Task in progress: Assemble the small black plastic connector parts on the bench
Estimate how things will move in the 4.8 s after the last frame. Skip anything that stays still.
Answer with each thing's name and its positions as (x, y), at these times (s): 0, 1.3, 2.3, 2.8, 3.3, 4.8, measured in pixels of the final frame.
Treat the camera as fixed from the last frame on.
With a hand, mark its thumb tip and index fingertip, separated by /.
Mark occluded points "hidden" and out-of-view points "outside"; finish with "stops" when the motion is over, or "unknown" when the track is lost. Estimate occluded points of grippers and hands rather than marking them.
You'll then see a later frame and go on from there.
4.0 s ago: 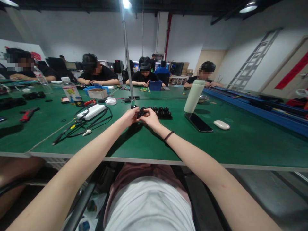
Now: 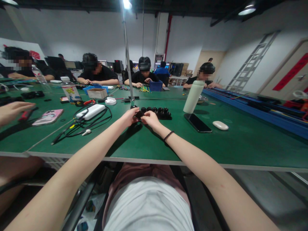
left hand: (139, 108)/(140, 112) (138, 116)/(141, 110) (140, 114)/(141, 109) (140, 110)/(139, 110) stops
right hand: (141, 119)/(143, 116) (144, 118)/(143, 114) (142, 118)/(144, 113) (144, 116)/(146, 112) (146, 114)/(150, 110) (144, 114)/(143, 111)

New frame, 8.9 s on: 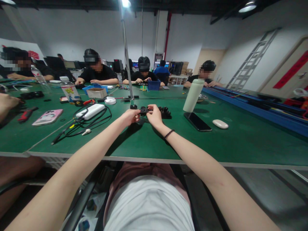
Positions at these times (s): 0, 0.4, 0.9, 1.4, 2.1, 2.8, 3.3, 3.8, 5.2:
right hand: (148, 113)/(147, 107) (148, 115)/(146, 108) (144, 114)/(144, 111) (142, 118)/(144, 114) (143, 117)/(145, 114) (147, 117)/(148, 114) (150, 117)/(146, 114) (149, 115)/(147, 111) (143, 117)/(143, 112)

